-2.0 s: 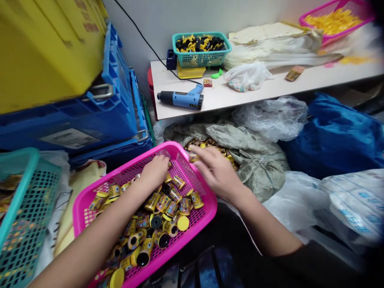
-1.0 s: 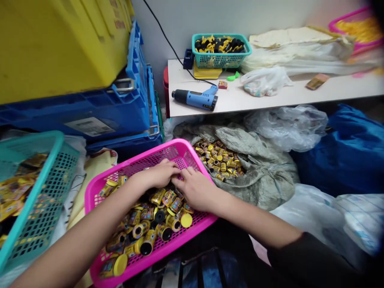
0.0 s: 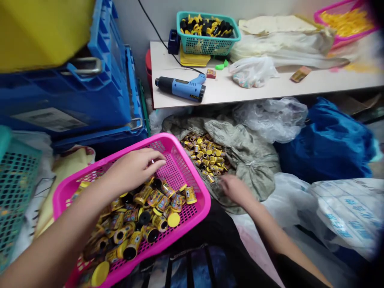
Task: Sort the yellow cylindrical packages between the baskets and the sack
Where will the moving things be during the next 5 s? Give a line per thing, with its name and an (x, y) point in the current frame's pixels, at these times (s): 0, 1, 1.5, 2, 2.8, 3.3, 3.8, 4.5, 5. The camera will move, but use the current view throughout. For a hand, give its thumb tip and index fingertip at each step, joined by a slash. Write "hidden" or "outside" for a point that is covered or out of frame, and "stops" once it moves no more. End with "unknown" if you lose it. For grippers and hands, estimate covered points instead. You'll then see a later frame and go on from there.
yellow cylindrical package: hidden hidden hidden hidden hidden hidden (170, 215) (196, 148) hidden
left hand: (166, 161)/(166, 163) (194, 140)/(194, 122) (167, 181)/(165, 186) (196, 148)/(196, 145) (170, 212)/(172, 203) (178, 220)/(184, 198) (174, 225)/(173, 215) (206, 154)/(205, 141) (160, 212)/(174, 204)
right hand: (221, 181)/(219, 180) (216, 151)/(209, 154) (182, 209)/(172, 194) (233, 154)/(216, 155) (195, 182)/(193, 171) (184, 193)/(182, 189) (177, 205)/(175, 199) (211, 166)/(201, 168) (174, 184)/(169, 172)

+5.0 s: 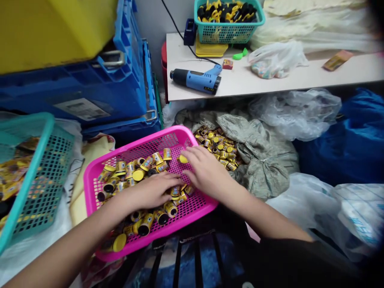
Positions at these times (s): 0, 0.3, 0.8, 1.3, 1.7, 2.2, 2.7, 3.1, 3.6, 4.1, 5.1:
yellow cylindrical package: (184, 158) (172, 167) hidden hidden hidden hidden hidden hidden hidden hidden hidden
yellow cylindrical package: hidden hidden hidden hidden (195, 164) (251, 141) hidden hidden hidden hidden hidden
yellow cylindrical package: hidden hidden hidden hidden hidden hidden (163, 148) (150, 159) hidden hidden hidden
left hand: (172, 195)/(184, 190) (167, 185)/(173, 181) (204, 145)/(207, 141) (166, 164)/(171, 164) (157, 157)/(160, 158) (171, 160)/(173, 156) (166, 149)/(166, 146) (153, 150)/(153, 156) (221, 132)/(217, 124) (171, 198)/(173, 193) (230, 135)/(230, 143)
right hand: (185, 171)/(181, 160) (188, 191)/(187, 191) (233, 141)/(232, 132) (178, 185)/(177, 180) (194, 172)/(187, 156) (244, 148)/(248, 128) (167, 194)/(165, 185) (177, 180)/(171, 170) (237, 151)/(245, 135) (185, 195)/(181, 192) (242, 146)/(237, 147)

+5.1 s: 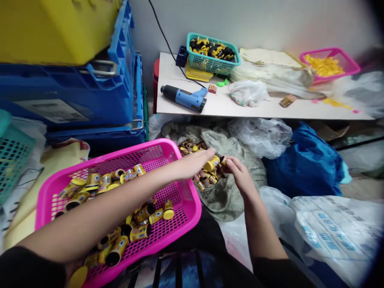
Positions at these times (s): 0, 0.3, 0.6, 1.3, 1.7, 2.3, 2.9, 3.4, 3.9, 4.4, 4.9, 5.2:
yellow cylindrical package: hidden hidden hidden (142, 199) (203, 172) hidden hidden hidden hidden hidden hidden hidden
yellow cylindrical package: hidden hidden hidden (176, 202) (231, 173) hidden hidden hidden hidden hidden hidden hidden
yellow cylindrical package: hidden hidden hidden hidden hidden hidden hidden (129, 205) (207, 167) hidden hidden hidden
yellow cylindrical package: hidden hidden hidden hidden hidden hidden (148, 211) (145, 200) (190, 175) hidden hidden hidden
yellow cylindrical package: hidden hidden hidden hidden hidden hidden hidden hidden hidden hidden (95, 182) (146, 170)
yellow cylindrical package: hidden hidden hidden hidden hidden hidden hidden hidden hidden hidden (132, 179) (204, 166)
left hand: (212, 153)/(212, 159) (202, 170)/(206, 167) (152, 209)/(157, 209) (148, 202)/(147, 191) (210, 177)/(207, 171) (154, 183)/(152, 187) (117, 206)/(128, 187) (130, 210)/(125, 200) (154, 178)/(156, 171) (135, 185)/(133, 183) (106, 189)/(105, 173) (155, 180)/(151, 165)
right hand: (222, 162)/(218, 162) (228, 182)/(230, 176) (241, 198)/(242, 188) (170, 206)/(167, 196) (226, 181)/(235, 164) (156, 206)/(161, 196) (155, 208)/(141, 197) (140, 209)/(137, 190) (197, 170)/(192, 169) (171, 176)/(170, 170) (126, 184)/(127, 177) (199, 168)/(195, 157)

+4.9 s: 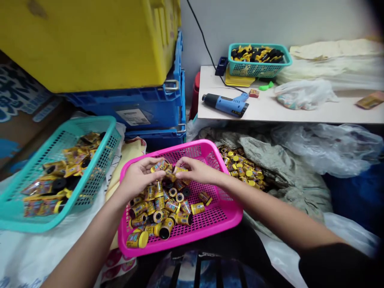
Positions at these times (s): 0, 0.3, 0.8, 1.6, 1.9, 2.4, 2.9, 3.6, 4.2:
yellow cylindrical package: (160, 167) (199, 162) hidden hidden hidden hidden hidden hidden hidden
yellow cylindrical package: (181, 171) (254, 167) hidden hidden hidden hidden hidden hidden hidden
left hand: (168, 173)/(164, 162) (208, 171)/(202, 160) unknown
right hand: (177, 174)/(176, 169) (249, 167)/(242, 158) (227, 172)/(222, 165) (271, 166)/(259, 155) (278, 169)/(272, 159) (185, 203)/(179, 182) (228, 189)/(224, 178) (233, 176)/(227, 174) (200, 190)/(195, 178)

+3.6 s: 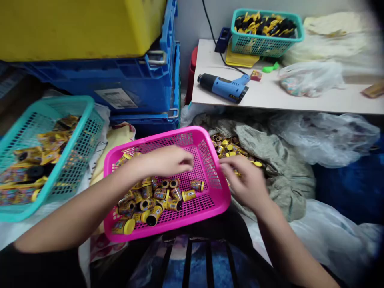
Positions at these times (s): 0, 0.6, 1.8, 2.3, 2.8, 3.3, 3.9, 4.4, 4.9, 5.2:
yellow cylindrical package: hidden hidden hidden (166, 185) (180, 169) hidden hidden hidden hidden hidden
yellow cylindrical package: hidden hidden hidden (180, 191) (205, 171) hidden hidden hidden hidden hidden
yellow cylindrical package: hidden hidden hidden hidden hidden hidden hidden hidden (177, 180) (183, 169)
left hand: (191, 170)/(191, 172) (159, 171)/(167, 162) (171, 189)/(177, 185) (164, 190)/(171, 182) (180, 177)/(174, 168) (236, 150)/(240, 135) (167, 169)/(172, 165) (158, 179)/(171, 175) (154, 174)/(165, 164) (157, 179)/(165, 164)
right hand: (222, 166)/(217, 164) (186, 180)/(182, 167) (258, 152)/(253, 149) (177, 199)/(175, 186) (202, 182)/(204, 167) (266, 164)/(271, 155) (214, 170)/(215, 170) (212, 174)/(213, 160) (181, 184)/(179, 177) (185, 176)/(177, 160)

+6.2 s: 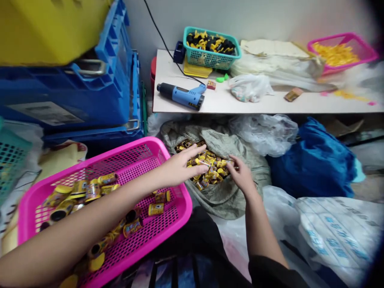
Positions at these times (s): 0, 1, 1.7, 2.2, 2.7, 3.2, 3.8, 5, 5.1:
grey-green woven sack: (219, 168) (214, 170) (214, 156) (209, 164) stops
yellow cylindrical package: hidden hidden hidden hidden (121, 213) (115, 218) hidden hidden hidden
yellow cylindrical package: (156, 210) (156, 210) (156, 210) (156, 210) (148, 211) (147, 193) (205, 151) hidden hidden
left hand: (208, 170)/(206, 147) (143, 189)/(152, 181) unknown
right hand: (228, 164)/(230, 158) (230, 205)/(234, 202) (246, 136)/(246, 131) (223, 151)/(219, 151) (144, 224)/(148, 209) (150, 186)/(139, 197) (233, 151)/(233, 146) (149, 177)/(145, 176) (149, 177)/(148, 173)

